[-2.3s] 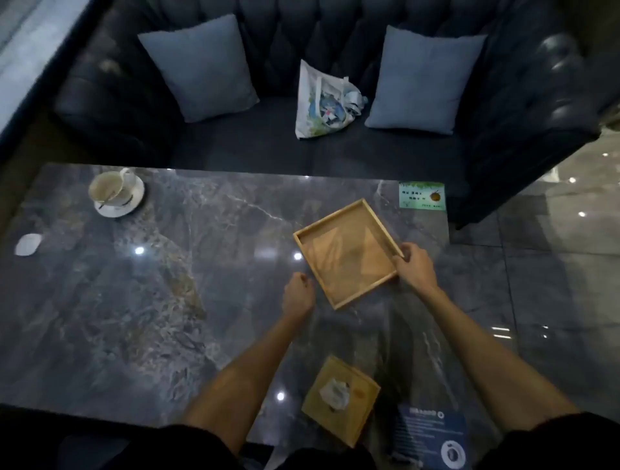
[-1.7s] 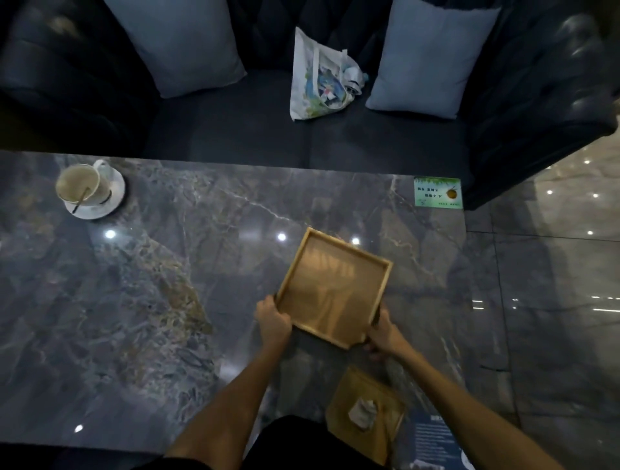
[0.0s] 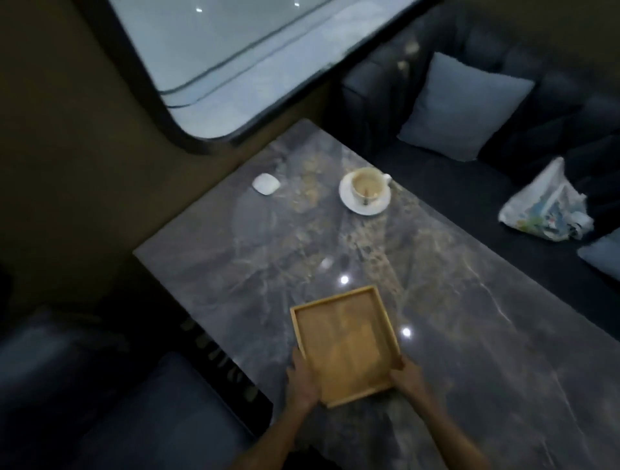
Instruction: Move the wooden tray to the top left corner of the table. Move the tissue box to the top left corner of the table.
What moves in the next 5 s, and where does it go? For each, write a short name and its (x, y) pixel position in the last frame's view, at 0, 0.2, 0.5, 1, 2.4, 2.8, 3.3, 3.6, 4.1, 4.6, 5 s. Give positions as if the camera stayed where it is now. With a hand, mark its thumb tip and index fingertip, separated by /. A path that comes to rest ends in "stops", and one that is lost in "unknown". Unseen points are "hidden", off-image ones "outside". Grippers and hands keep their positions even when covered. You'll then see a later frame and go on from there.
square wooden tray: (346, 345) (292, 312) (257, 287) (236, 259) (235, 222) (231, 218) stops
left hand: (317, 378)/(295, 350) (268, 344)/(247, 327) (218, 304)/(209, 298) (192, 269)/(179, 259) (201, 233)/(189, 228) (199, 228)/(204, 232) (227, 254)/(234, 261) (313, 307)/(315, 304) (413, 414)/(414, 399) outside outside
right hand: (384, 369)/(392, 363) (335, 329)/(340, 311) (288, 293)/(313, 277) (268, 252)/(280, 241) (254, 232)/(275, 217) (262, 218)/(248, 224) (300, 270)/(293, 273) (360, 338)/(360, 328) outside/(514, 454) outside outside

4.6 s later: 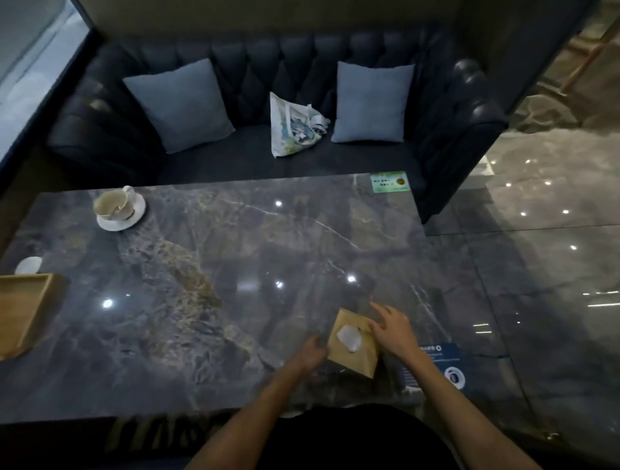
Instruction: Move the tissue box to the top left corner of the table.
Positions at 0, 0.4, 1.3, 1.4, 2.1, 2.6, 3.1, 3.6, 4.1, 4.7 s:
wooden tissue box: (353, 342) (370, 334) (339, 325) (329, 325) (198, 342) (90, 373) (17, 412) outside outside outside
left hand: (326, 352)/(330, 345) (355, 352)/(331, 326) (324, 341)/(320, 321) (312, 340)/(309, 323) (171, 361)/(173, 343) (61, 408)/(59, 391) outside outside outside outside
right hand: (370, 322)/(372, 305) (392, 333)/(397, 318) (354, 336)/(366, 292) (343, 337)/(357, 293) (204, 351)/(217, 308) (82, 374)/(89, 342) (10, 402)/(4, 376) outside outside outside

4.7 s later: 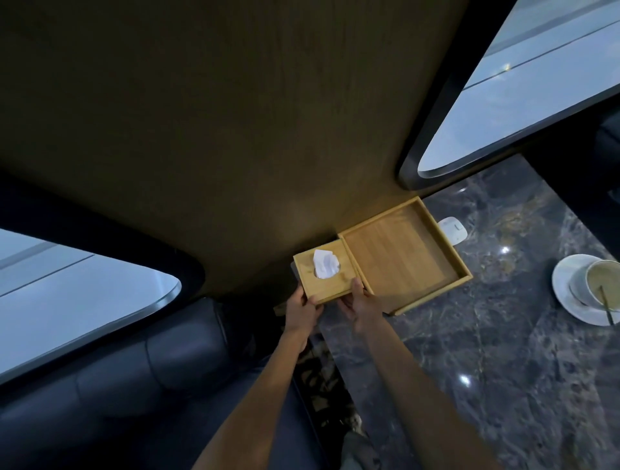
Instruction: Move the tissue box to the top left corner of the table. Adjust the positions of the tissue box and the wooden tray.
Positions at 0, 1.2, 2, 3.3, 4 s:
square wooden tray: (405, 256) (421, 249) (398, 259) (404, 256) (405, 257)
wooden tissue box: (326, 271) (343, 254) (323, 270) (327, 264) (326, 261)
left hand: (319, 299)/(319, 281) (333, 271)/(331, 256) (316, 289)/(315, 270) (347, 324)/(326, 277) (349, 316)/(336, 274)
right hand: (353, 279)/(350, 281) (436, 288)/(444, 283) (410, 301)/(422, 295) (388, 338)/(390, 302) (416, 355)/(419, 300)

